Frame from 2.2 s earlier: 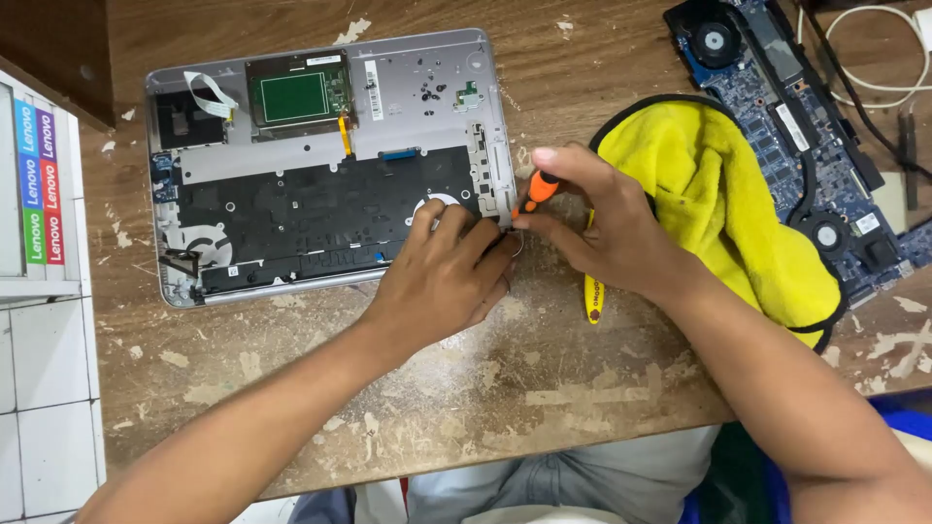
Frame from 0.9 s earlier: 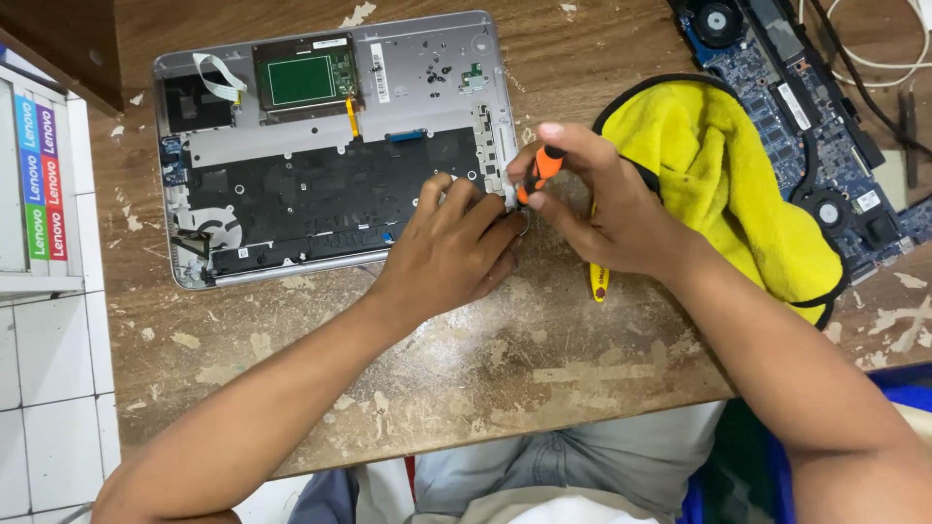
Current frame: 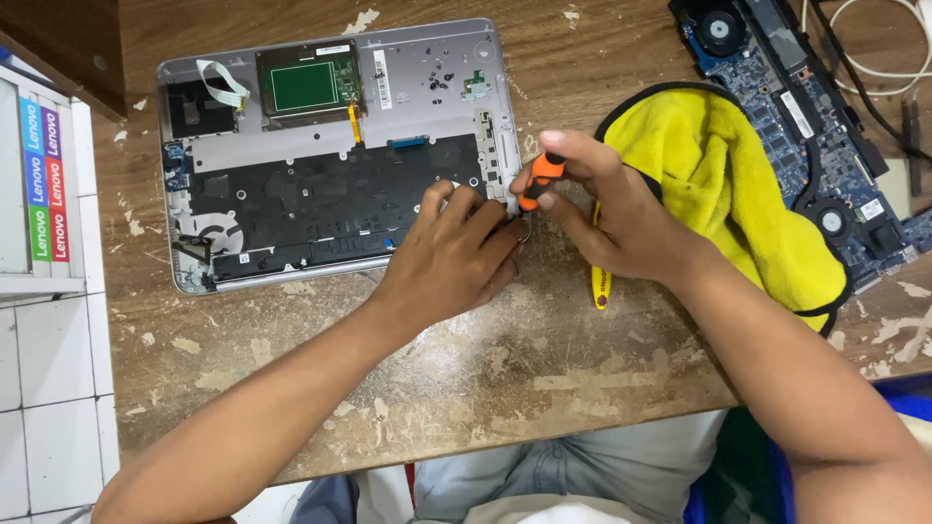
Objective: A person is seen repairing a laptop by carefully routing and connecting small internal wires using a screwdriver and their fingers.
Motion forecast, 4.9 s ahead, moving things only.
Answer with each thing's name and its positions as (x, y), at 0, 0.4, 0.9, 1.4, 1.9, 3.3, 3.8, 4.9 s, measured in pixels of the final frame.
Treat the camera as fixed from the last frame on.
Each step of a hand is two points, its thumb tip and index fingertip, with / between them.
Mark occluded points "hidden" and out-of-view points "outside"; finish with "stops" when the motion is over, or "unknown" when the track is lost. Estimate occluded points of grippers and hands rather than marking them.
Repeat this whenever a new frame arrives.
orange and black screwdriver: (539, 182) (539, 180) (539, 181) (543, 174) (540, 187) (541, 186) (542, 186) (536, 202)
right hand: (538, 200)/(537, 129) (542, 202)/(542, 133) (540, 204)/(537, 139) (536, 202)/(549, 127) (525, 211)/(531, 144) (530, 215)/(545, 143) (537, 207)/(550, 153) (561, 194)/(541, 203)

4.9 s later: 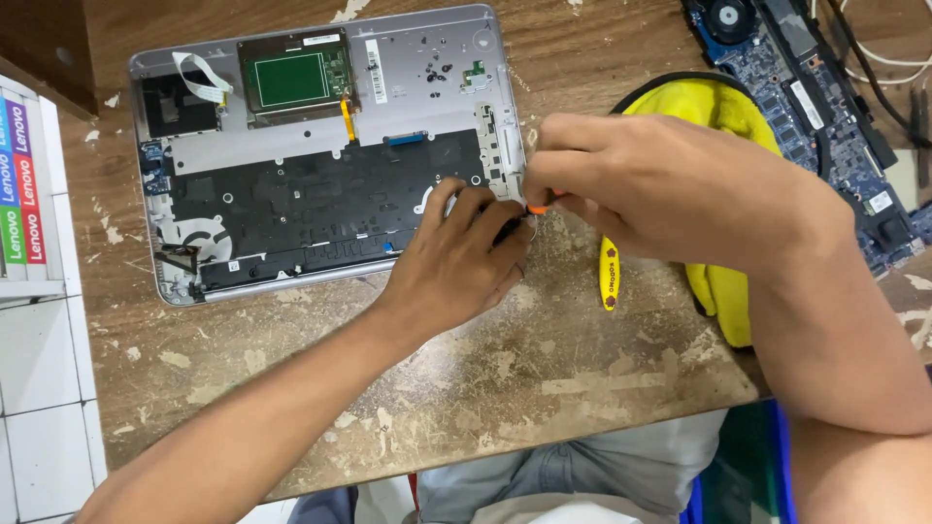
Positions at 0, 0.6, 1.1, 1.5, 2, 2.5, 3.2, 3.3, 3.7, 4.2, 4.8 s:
orange and black screwdriver: (548, 204) (550, 183) (547, 195) (551, 190) (565, 183) (563, 187) (565, 187) (551, 193) (562, 187) stops
right hand: (575, 195)/(553, 205) (542, 212)/(565, 161) (556, 193)/(578, 188) (548, 202)/(579, 189) (545, 201)/(602, 181) (541, 188)/(624, 179) (548, 195)/(627, 186) (551, 210)/(592, 183) (542, 193)/(626, 186) (538, 185)/(617, 164) (548, 194)/(623, 172)

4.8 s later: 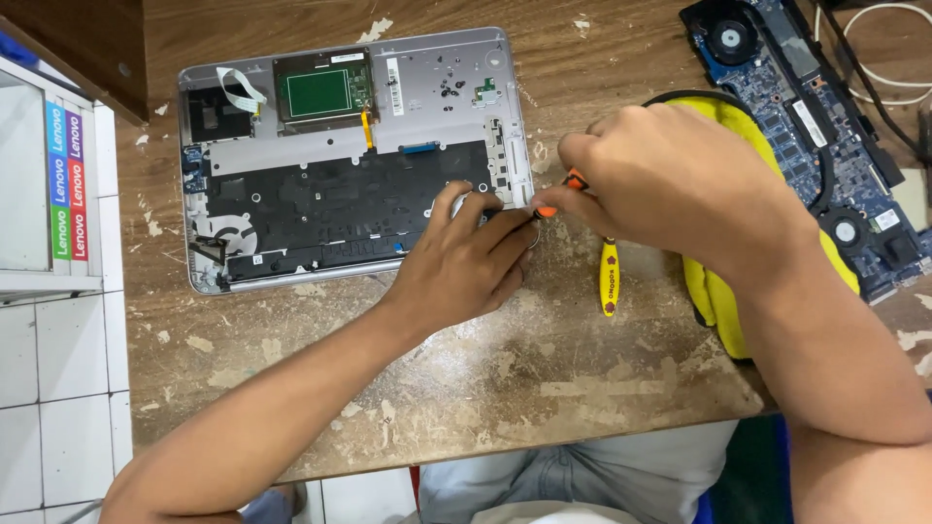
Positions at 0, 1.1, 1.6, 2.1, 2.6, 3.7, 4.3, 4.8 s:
left hand: (529, 248)/(534, 227) (530, 246)/(528, 234) (513, 236)/(521, 228) (511, 232)/(511, 221) (513, 233)/(502, 227) (514, 231)/(500, 238) stops
right hand: (550, 201)/(621, 182) (551, 202)/(600, 170) (552, 202)/(614, 178) (548, 201)/(610, 174) (545, 205)/(609, 175) (552, 200)/(609, 170) (558, 198)/(623, 177) (553, 200)/(624, 181)

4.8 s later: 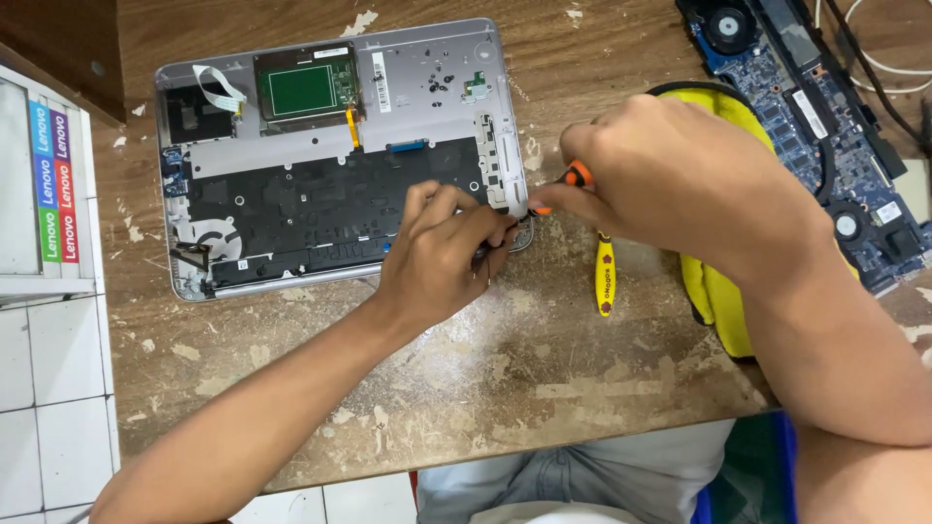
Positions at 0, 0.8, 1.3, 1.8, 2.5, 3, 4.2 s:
orange and black screwdriver: (565, 183) (547, 201) (549, 201) (543, 199) (553, 187) (549, 195) (538, 207)
right hand: (545, 199)/(619, 178) (572, 193)/(572, 190) (579, 201)/(577, 194) (570, 199)/(566, 193) (539, 202)/(576, 181) (537, 204)/(584, 194) (598, 193)/(570, 208)

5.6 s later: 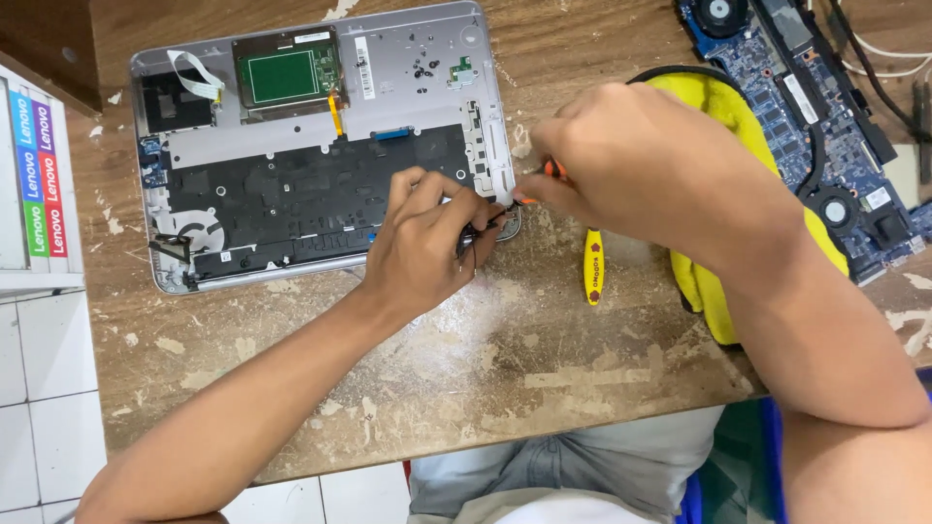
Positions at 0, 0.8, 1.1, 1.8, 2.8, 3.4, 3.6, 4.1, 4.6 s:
orange and black screwdriver: (545, 176) (528, 188) (536, 179) (533, 187) (528, 189) (529, 180) (543, 171) stops
right hand: (532, 189)/(595, 174) (547, 190)/(553, 181) (528, 189)/(567, 174) (568, 182)/(557, 175) (548, 189)/(547, 178) (534, 190)/(554, 161) (524, 179)/(590, 156) (527, 180)/(590, 154) (526, 188)/(575, 145)

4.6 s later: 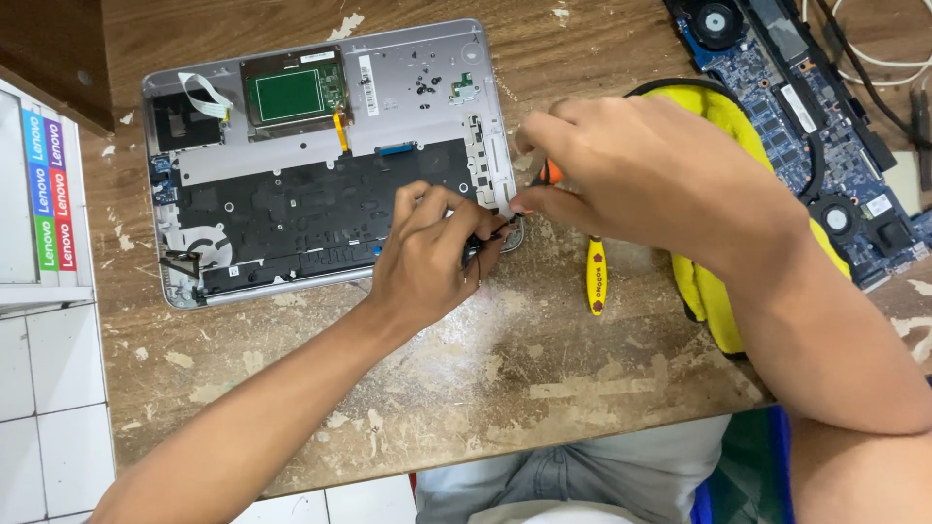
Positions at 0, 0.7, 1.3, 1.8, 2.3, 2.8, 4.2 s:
right hand: (528, 202)/(576, 160) (527, 191)/(585, 172) (535, 200)/(581, 181) (530, 201)/(581, 183) (534, 198)/(566, 184) (532, 199)/(573, 183) (540, 202)/(556, 175)

